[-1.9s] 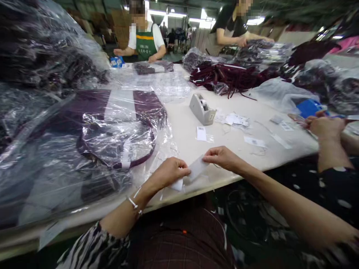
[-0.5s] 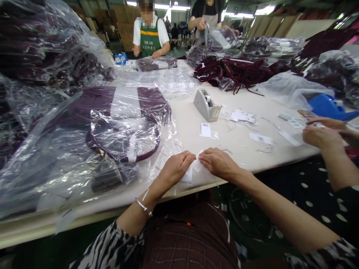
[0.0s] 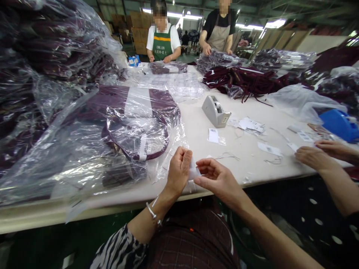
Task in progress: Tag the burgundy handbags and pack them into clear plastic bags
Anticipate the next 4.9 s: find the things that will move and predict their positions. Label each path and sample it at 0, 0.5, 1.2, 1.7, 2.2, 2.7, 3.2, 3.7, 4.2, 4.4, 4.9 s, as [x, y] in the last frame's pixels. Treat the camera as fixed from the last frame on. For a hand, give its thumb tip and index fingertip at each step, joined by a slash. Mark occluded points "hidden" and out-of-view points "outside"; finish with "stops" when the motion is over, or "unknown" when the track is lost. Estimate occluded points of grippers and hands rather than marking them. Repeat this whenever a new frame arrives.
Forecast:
white sticker backing paper: [193, 171] [201, 181] [192, 175] [192, 178] [191, 176] [200, 181] [203, 190] [205, 176] [206, 175] [204, 177] [229, 206]
barcode sticker: hidden [200, 183] [192, 175] [191, 178] [191, 176] [199, 180] [202, 191] [202, 176] [204, 174] [201, 175] [193, 173]
left hand: [191, 150]/[189, 160] [194, 182]/[191, 181] [188, 176]/[186, 168] [188, 174]/[188, 176] [186, 171]/[184, 178] [196, 184]/[194, 184] [204, 180]/[197, 182] [196, 174]/[192, 178] [208, 182]/[201, 176] [206, 181]/[199, 178] [200, 177]/[192, 178]
right hand: [197, 177]/[199, 167] [198, 165]/[197, 154] [193, 180]/[197, 179] [194, 180]/[200, 186] [195, 182]/[198, 178] [202, 175]/[204, 174] [204, 184]/[197, 172] [208, 182]/[215, 184] [207, 181]/[214, 181] [205, 181]/[214, 182] [233, 201]/[228, 187]

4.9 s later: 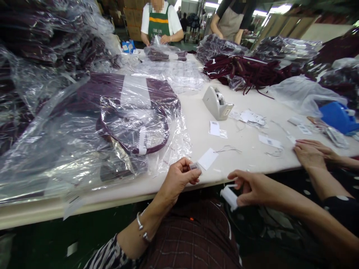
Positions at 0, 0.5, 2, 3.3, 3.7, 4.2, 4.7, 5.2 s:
barcode sticker: [195, 167] [207, 170] [215, 152] [209, 157] stops
left hand: [203, 170]/[194, 171] [204, 165]/[204, 172] [206, 177]/[208, 171] stops
right hand: [234, 193]/[229, 179] [210, 166]/[211, 169] [219, 149]/[222, 153] [211, 154]/[214, 157] stops

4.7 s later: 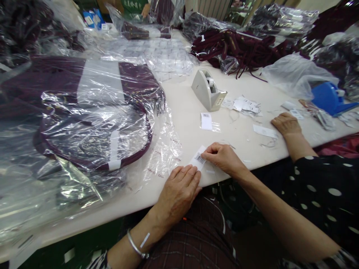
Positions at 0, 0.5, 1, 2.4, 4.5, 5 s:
white hang tag with string: [198, 159] [198, 158] hidden [277, 126] hidden [259, 126]
right hand: [202, 154]/[206, 157] [203, 155]/[207, 158] [184, 142]/[193, 125] [273, 131]/[277, 116] [246, 102]/[242, 98] [240, 106]/[238, 104]

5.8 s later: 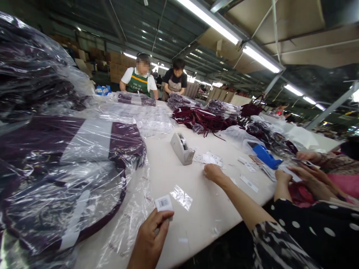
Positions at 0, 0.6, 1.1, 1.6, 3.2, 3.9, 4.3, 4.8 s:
white sticker backing paper: [164, 205] [160, 200] [176, 182] hidden hidden hidden hidden hidden
barcode sticker: [163, 203] [160, 197] [175, 179] hidden hidden hidden hidden hidden
white hang tag with string: hidden [221, 160] outside [167, 248] [172, 256] [148, 250] [150, 250] [146, 248]
left hand: [169, 220]/[172, 216] [162, 214]/[167, 210] [189, 257]/[187, 198] [165, 246]/[166, 252] [160, 257]/[161, 267] [146, 244]/[142, 258] [142, 249]/outside [144, 250]/[147, 265]
right hand: [206, 175]/[206, 175] [225, 137]/[227, 138] [204, 186]/[204, 185] [194, 185]/[195, 178] unknown

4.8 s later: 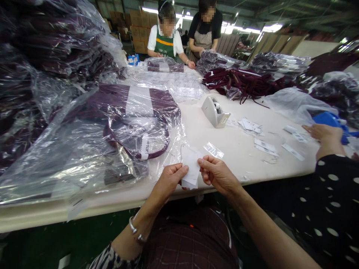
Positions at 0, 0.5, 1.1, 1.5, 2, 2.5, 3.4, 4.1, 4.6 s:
white sticker backing paper: hidden hidden [181, 159] [179, 162] [183, 160] [183, 155] hidden [194, 161] [192, 170]
barcode sticker: hidden hidden [181, 159] [180, 162] [183, 159] [184, 155] hidden [196, 159] [194, 166]
white hang tag with string: [191, 167] [200, 175] [204, 164] [203, 170] [200, 172] [200, 167] [211, 166] [208, 164] hidden
left hand: [190, 166]/[191, 176] [194, 178]/[188, 188] [185, 168]/[189, 166] [181, 172]/[189, 166] [187, 174]/[193, 169] [187, 169]/[190, 168] [198, 163]/[197, 163] [200, 168]/[188, 144] [195, 171]/[188, 149]
right hand: [199, 160]/[203, 166] [197, 152]/[197, 157] [258, 155]/[256, 165] [221, 180]/[222, 166] [219, 173]/[209, 163] [215, 167]/[215, 169] [217, 160]/[220, 165] [216, 156]/[217, 152] [207, 161]/[205, 157]

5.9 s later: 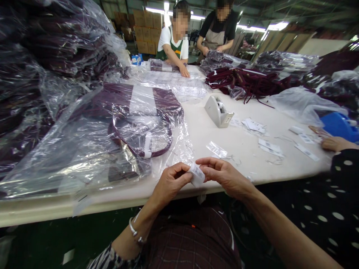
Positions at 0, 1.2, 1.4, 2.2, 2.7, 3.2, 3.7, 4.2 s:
white sticker backing paper: [196, 175] [197, 179] [200, 184] [194, 190] [193, 183] [192, 195] [204, 189] hidden
barcode sticker: [198, 173] [201, 177] [203, 179] [205, 183] [201, 168] [217, 162] [212, 162] [213, 162]
left hand: [193, 174]/[193, 177] [198, 173]/[195, 178] [202, 174]/[199, 179] [200, 180]/[200, 182] [196, 168]/[192, 172] [200, 176]/[201, 174] [206, 179]/[209, 173] [205, 178]/[208, 172]
right hand: [201, 171]/[196, 166] [205, 172]/[200, 163] [204, 175]/[198, 170] [206, 179]/[201, 170] [213, 164]/[212, 163] [220, 161]/[221, 166] [212, 158]/[216, 163] [214, 159]/[218, 164]

